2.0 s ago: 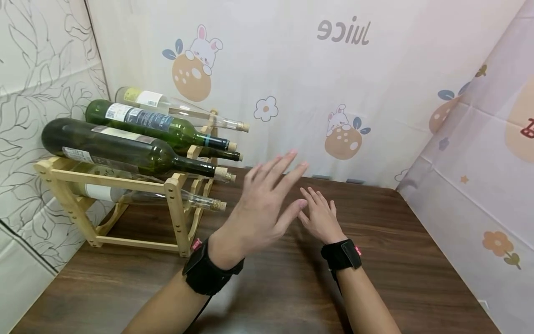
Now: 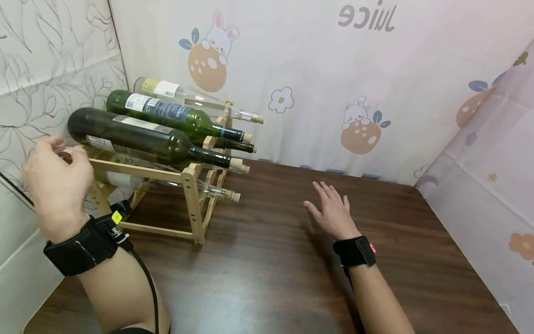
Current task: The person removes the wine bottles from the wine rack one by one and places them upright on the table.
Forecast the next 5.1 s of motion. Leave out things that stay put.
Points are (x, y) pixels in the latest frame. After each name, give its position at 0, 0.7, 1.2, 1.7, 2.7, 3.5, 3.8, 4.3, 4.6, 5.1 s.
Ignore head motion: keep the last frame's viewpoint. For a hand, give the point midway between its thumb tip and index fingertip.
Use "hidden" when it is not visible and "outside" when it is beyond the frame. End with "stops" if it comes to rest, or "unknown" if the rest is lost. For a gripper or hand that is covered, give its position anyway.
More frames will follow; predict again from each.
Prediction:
dark olive wine bottle: (146, 139) (146, 139) (146, 139) (146, 139) (154, 140) (161, 140) (165, 137) (184, 123) (219, 115) (245, 110)
left hand: (68, 143) (75, 146) (76, 147) (74, 147) (76, 149) stops
right hand: (319, 193) (302, 183) (272, 172) (245, 166) (221, 155) (228, 154) (231, 152) (257, 146) (288, 142) (316, 137)

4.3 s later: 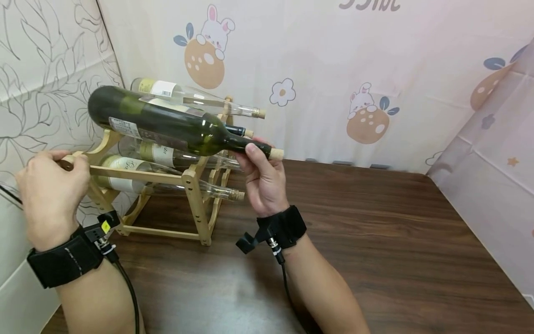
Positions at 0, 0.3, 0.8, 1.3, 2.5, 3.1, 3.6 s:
dark olive wine bottle: (171, 125) (202, 113) (228, 106) (259, 108) (358, 115) (378, 136) (391, 145)
right hand: (258, 143) (291, 137) (320, 130) (350, 128) (423, 110) (429, 115) (442, 111)

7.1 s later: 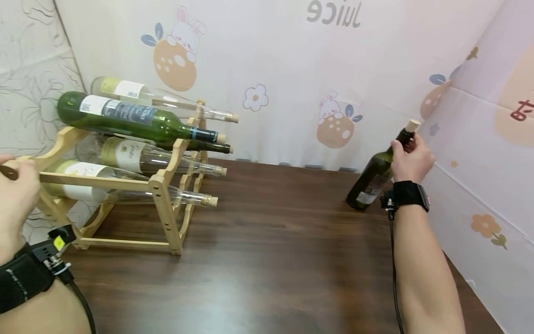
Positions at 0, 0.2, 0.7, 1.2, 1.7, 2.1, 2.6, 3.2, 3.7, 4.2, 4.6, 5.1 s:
left hand: (26, 159) (23, 158) (17, 159) (22, 160) (21, 159) (22, 159) (22, 157) (23, 157) (48, 170) (44, 189) (45, 184) (45, 188)
right hand: (413, 133) (415, 133) (414, 133) (418, 136) (410, 128) (322, 134) (248, 144) (222, 134) (222, 133) (214, 130) stops

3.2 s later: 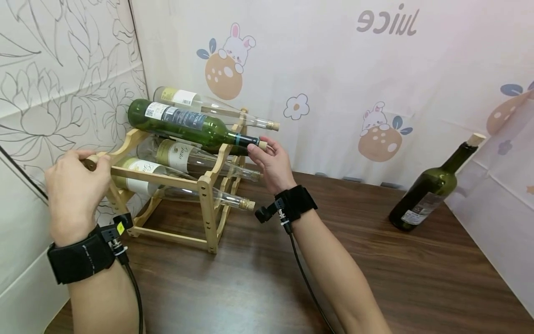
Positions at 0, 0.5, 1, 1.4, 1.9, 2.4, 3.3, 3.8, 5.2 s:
green wine bottle with blue label: (190, 125) (191, 125) (192, 125) (193, 124) (193, 124) (193, 124) (195, 123) (205, 118) (248, 119)
left hand: (101, 153) (117, 165) (113, 181) stops
right hand: (263, 141) (262, 139) (256, 137) (256, 138) (257, 138) (256, 137) (260, 135) (269, 131) (320, 132)

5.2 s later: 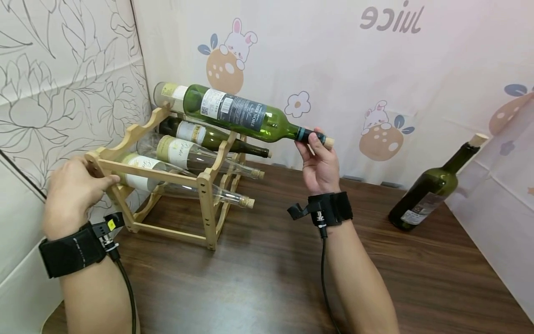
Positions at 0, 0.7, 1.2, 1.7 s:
green wine bottle with blue label: (249, 116) (279, 114) (299, 121) hidden
right hand: (321, 130) (354, 129) (382, 129) unknown

